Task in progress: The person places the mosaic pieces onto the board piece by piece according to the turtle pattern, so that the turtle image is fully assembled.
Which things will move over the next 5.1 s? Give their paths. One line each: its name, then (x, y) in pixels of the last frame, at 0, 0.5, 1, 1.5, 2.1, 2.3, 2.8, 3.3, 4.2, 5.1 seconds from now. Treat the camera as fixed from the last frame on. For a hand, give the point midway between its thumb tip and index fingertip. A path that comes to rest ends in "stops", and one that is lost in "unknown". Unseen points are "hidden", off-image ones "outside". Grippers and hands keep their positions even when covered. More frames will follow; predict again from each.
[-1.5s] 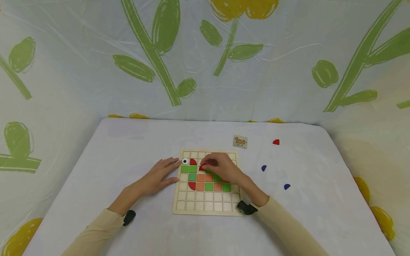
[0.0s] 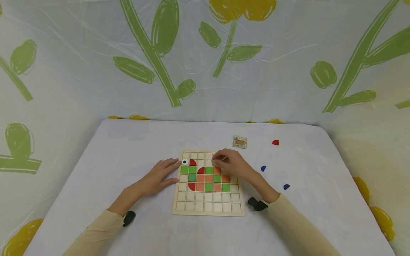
red quarter-circle piece: (275, 142) (275, 142) (275, 142) (275, 142) (275, 142) (276, 142) (275, 143) (275, 144) (273, 148) (255, 157)
right hand: (214, 162) (232, 154) (249, 146) (262, 141) (276, 141) (277, 143) (278, 144) (278, 145) (275, 148) (256, 158)

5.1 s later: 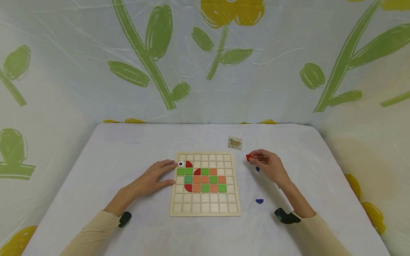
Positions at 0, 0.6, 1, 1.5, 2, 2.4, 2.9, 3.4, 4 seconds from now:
red quarter-circle piece: (249, 157) (233, 165) (223, 170) (221, 170) stops
right hand: (251, 158) (235, 167) (226, 171) (222, 172) (222, 173) (227, 171) (245, 167) (256, 171) (260, 172)

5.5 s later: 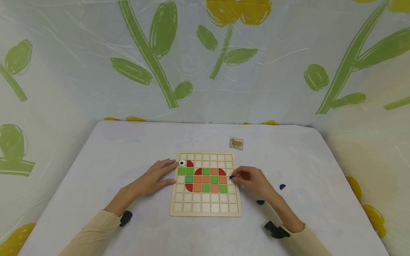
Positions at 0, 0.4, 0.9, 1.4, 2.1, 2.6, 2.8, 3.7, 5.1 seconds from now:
blue semicircle piece: (260, 202) (260, 202) (260, 202) (260, 202) (260, 202) (259, 201) (259, 200) (252, 193) (214, 200)
right hand: (234, 180) (232, 181) (234, 180) (246, 184) (258, 202) (258, 205) (259, 204) (253, 196) (215, 202)

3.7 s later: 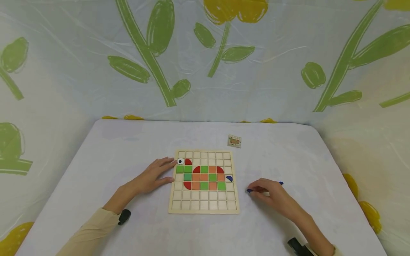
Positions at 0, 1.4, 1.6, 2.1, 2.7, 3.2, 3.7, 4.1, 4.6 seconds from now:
blue semicircle piece: (250, 191) (212, 197) stops
right hand: (251, 194) (213, 199) (213, 200) (213, 199) (226, 192) (251, 182) (271, 179) (279, 184) (281, 187)

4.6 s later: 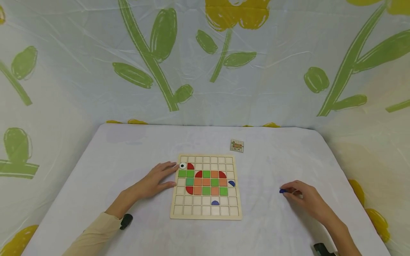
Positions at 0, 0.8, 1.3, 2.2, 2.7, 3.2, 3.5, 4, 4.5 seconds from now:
blue semicircle piece: (283, 191) (269, 189) (252, 185) (217, 188) (203, 194) (197, 201) stops
right hand: (285, 193) (272, 191) (255, 187) (219, 191) (205, 198) (197, 204) (196, 205) (197, 204) (210, 199)

